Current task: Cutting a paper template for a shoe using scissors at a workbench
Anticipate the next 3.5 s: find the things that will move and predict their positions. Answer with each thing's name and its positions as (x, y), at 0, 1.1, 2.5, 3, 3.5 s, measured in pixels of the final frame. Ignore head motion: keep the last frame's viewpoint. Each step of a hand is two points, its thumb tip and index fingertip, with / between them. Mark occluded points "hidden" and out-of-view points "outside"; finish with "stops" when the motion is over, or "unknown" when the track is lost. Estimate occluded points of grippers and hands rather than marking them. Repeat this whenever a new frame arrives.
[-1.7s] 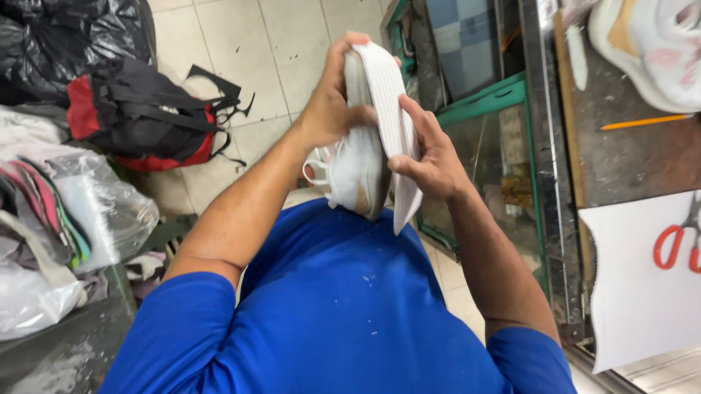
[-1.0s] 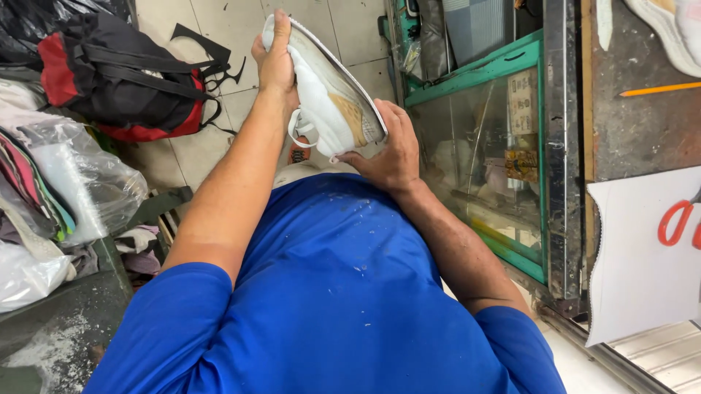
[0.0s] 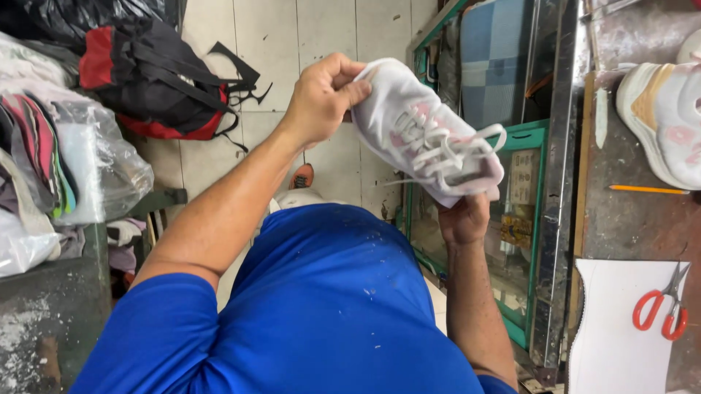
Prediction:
white sneaker with tan and pink accents: (427, 134) (415, 134) (352, 148) (405, 144) (625, 136)
white sole-shaped cutout: hidden (410, 66) (384, 143) (467, 180) (592, 239)
left hand: (374, 84)/(370, 74) (372, 90)/(363, 75) (378, 99)/(366, 59) (411, 145)/(431, 125) (605, 147)/(654, 134)
right hand: (471, 174)/(458, 161) (433, 190)/(445, 167) (370, 238)/(386, 193) (437, 224)/(456, 188) (550, 256)/(595, 248)

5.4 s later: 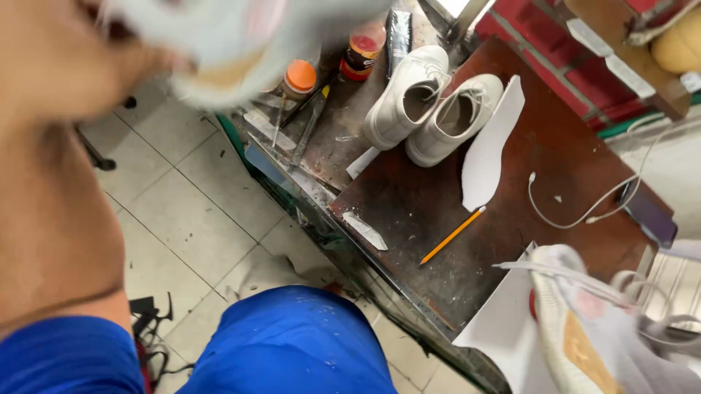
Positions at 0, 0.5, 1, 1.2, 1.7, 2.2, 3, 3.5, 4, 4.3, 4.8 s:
white sneaker with tan and pink accents: (241, 46) outside outside stops
white sole-shaped cutout: hidden hidden outside outside (434, 36) (607, 246) (472, 265) (563, 127) outside outside outside
white sole-shaped cutout: (490, 148) (490, 148) (490, 148) (490, 148) (490, 148) (490, 148) (507, 130) (480, 77) hidden hidden hidden
left hand: (185, 60)/(167, 10) outside outside outside outside outside (483, 172)/(498, 165) (624, 21)/(587, 39) outside outside outside

